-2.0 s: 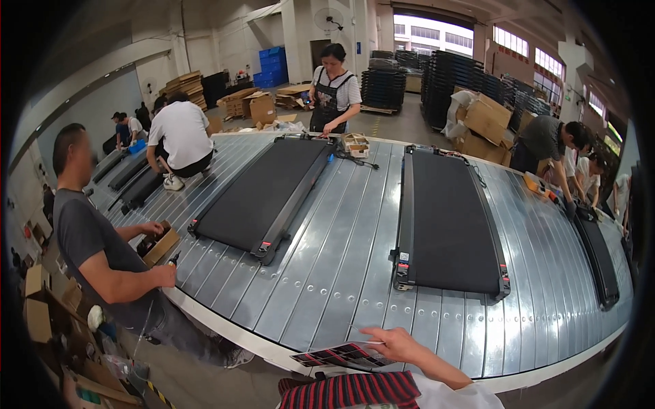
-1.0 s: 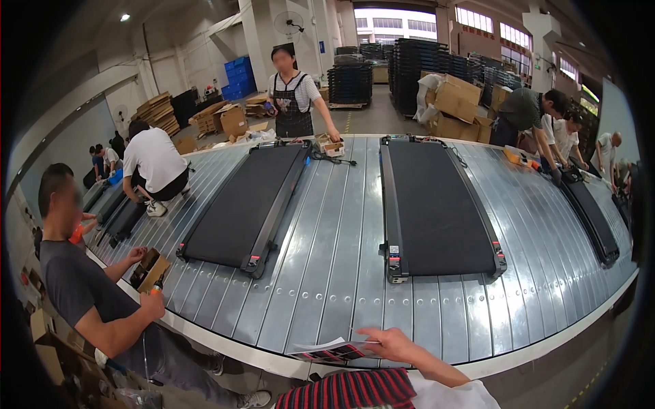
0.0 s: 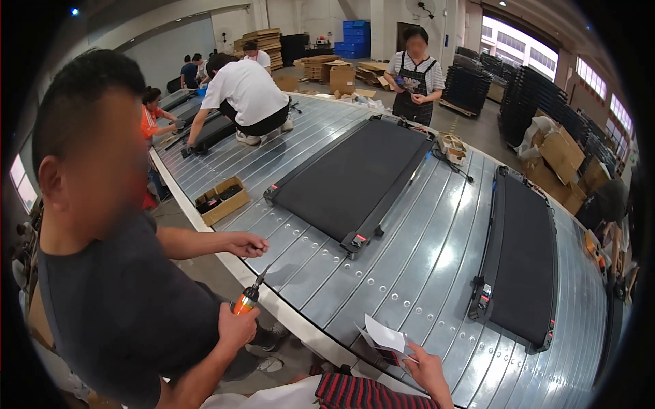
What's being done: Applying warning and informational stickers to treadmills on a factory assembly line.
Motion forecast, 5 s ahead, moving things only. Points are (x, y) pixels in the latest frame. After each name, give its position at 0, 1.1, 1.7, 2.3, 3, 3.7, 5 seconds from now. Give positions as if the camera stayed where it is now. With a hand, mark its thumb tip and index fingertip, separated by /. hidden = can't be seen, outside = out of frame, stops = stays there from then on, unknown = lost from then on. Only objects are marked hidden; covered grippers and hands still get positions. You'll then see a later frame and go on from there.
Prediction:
sticker sheets: (385, 339) outside outside outside outside outside outside
left hand: (227, 370)/(239, 373) outside outside outside outside outside outside
right hand: (407, 363)/(410, 346) outside outside outside outside outside outside

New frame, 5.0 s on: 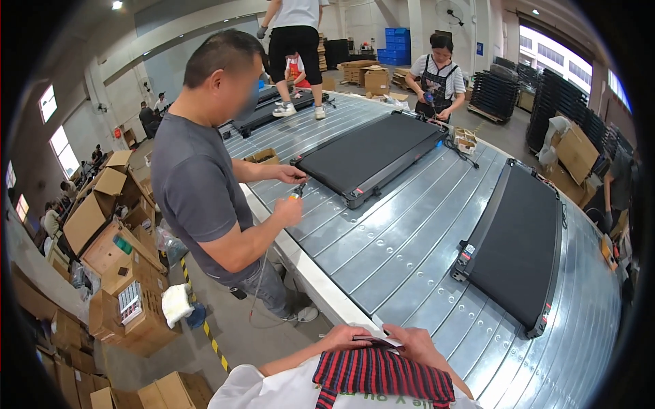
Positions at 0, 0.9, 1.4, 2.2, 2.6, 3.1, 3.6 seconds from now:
sticker sheets: (377, 340) (396, 345) (400, 345) (359, 374) (360, 397) outside outside
red and black warning sticker: hidden (458, 311) (452, 324) (457, 319) (459, 315) (455, 317) (471, 337)
left hand: (368, 344)/(371, 337) (376, 344)/(378, 341) (374, 345)/(376, 340) (338, 386)/(340, 380) (342, 408)/(344, 403) outside outside
right hand: (394, 346)/(387, 328) (458, 321)/(457, 320) (456, 336)/(452, 333) (464, 333)/(456, 323) (465, 328)/(458, 319) (463, 328)/(455, 321) (481, 346)/(470, 342)

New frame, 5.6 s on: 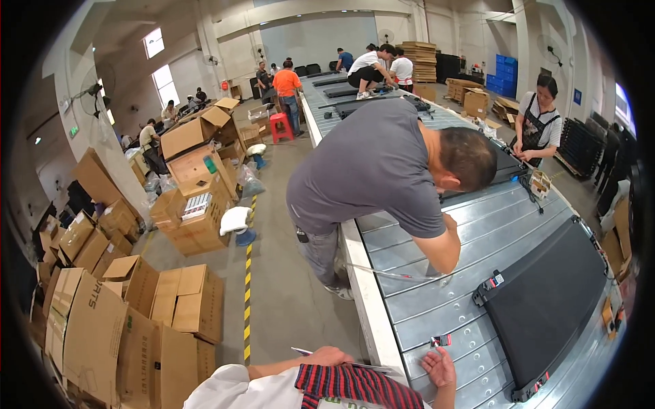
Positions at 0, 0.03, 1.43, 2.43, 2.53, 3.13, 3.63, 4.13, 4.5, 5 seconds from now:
sticker sheets: (363, 366) (364, 366) (356, 367) (355, 364) (357, 362) (358, 360) (358, 359) (353, 335) (337, 294) (411, 257)
red and black warning sticker: (441, 342) (442, 341) (433, 329) (429, 327) (431, 327) (427, 319) (432, 326) (422, 283) (378, 247) (334, 200)
left hand: (346, 368)/(348, 366) (346, 368)/(348, 366) (342, 369)/(344, 367) (342, 367)/(341, 365) (343, 365)/(343, 364) (343, 363)/(344, 361) (347, 361)/(348, 360) (338, 338)/(342, 337) (322, 294)/(328, 295) (395, 257)/(398, 259)
right hand: (446, 357)/(440, 348) (446, 357)/(440, 348) (433, 343)/(428, 336) (435, 340)/(429, 334) (437, 341)/(430, 335) (434, 333)/(428, 327) (439, 339)/(432, 335) (429, 297)/(420, 291) (386, 257)/(379, 254) (342, 211)/(337, 208)

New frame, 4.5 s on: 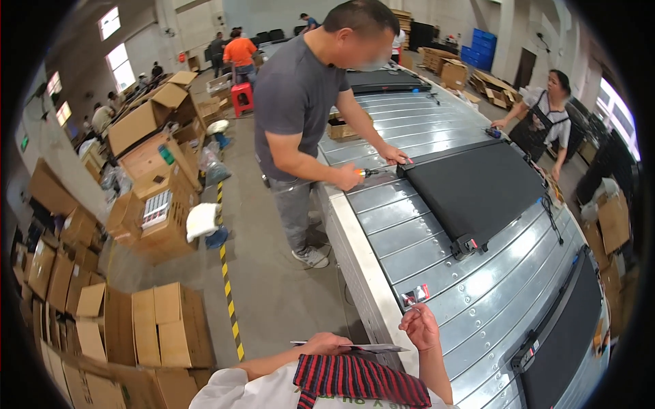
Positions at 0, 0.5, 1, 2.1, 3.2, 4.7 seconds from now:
sticker sheets: (363, 348) (450, 303) (471, 296) (419, 262) (438, 256) (438, 258)
red and black warning sticker: (416, 297) (371, 250) (429, 239) (479, 258) (473, 252) (475, 250)
left hand: (346, 351)/(352, 348) (435, 307)/(433, 303) (457, 291)/(457, 290) (425, 253)/(426, 254) (449, 251)/(451, 249) (450, 253)/(454, 252)
right hand: (427, 311)/(417, 305) (385, 273)/(375, 266) (426, 266)/(420, 254) (481, 262)/(479, 266) (473, 255)/(474, 257) (473, 257)/(473, 260)

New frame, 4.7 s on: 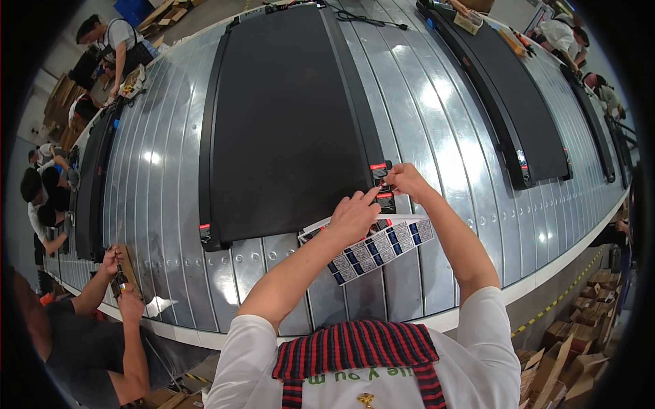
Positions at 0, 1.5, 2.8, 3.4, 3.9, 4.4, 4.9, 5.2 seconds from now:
sticker sheets: (372, 245) (309, 268) (206, 356) (218, 315) (224, 332) (243, 353) (247, 349) (199, 335)
blue and white QR code sticker: hidden (333, 206) hidden (182, 334) hidden hidden hidden (167, 300)
left hand: (372, 223)/(371, 214) (289, 280)/(293, 261) (195, 368)/(202, 331) (187, 301)/(197, 281) (204, 321)/(211, 302) (245, 339)/(247, 325) (250, 343)/(254, 328) (200, 335)/(207, 319)
right hand: (384, 179)/(388, 182) (336, 229)/(327, 224) (207, 340)/(208, 332) (203, 345)/(194, 342) (218, 358)/(209, 359) (254, 345)/(232, 332) (254, 341)/(243, 326) (200, 331)/(185, 313)

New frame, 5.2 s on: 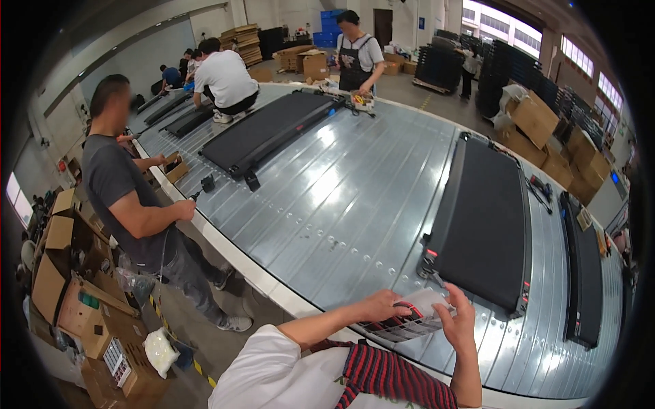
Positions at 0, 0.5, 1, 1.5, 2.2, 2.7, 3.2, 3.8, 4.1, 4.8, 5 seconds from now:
sticker sheets: (407, 316) (391, 294) (383, 291) (393, 277) (396, 274) (397, 271) (396, 268) (400, 267) (400, 269) (345, 279) (340, 260)
blue and white QR code sticker: (428, 272) (448, 267) (445, 259) (434, 255) (434, 257) (434, 256) (435, 257) (436, 254) (436, 255) (437, 255) hidden
left hand: (412, 315)/(407, 310) (385, 282)/(384, 282) (391, 283)/(391, 282) (401, 272)/(406, 271) (408, 267)/(407, 268) (409, 265)/(407, 266) (407, 264)/(407, 264) (413, 264)/(412, 263) (416, 266)/(414, 266) (338, 263)/(341, 265) (327, 251)/(333, 248)
right hand: (437, 308)/(445, 287) (446, 279)/(451, 275) (450, 259)/(450, 262) (438, 253)/(439, 257) (439, 254)/(439, 258) (439, 253)/(439, 257) (440, 255)/(439, 259) (440, 254)/(440, 258) (439, 256)/(439, 260) (425, 265)/(430, 262) (427, 259)/(437, 254)

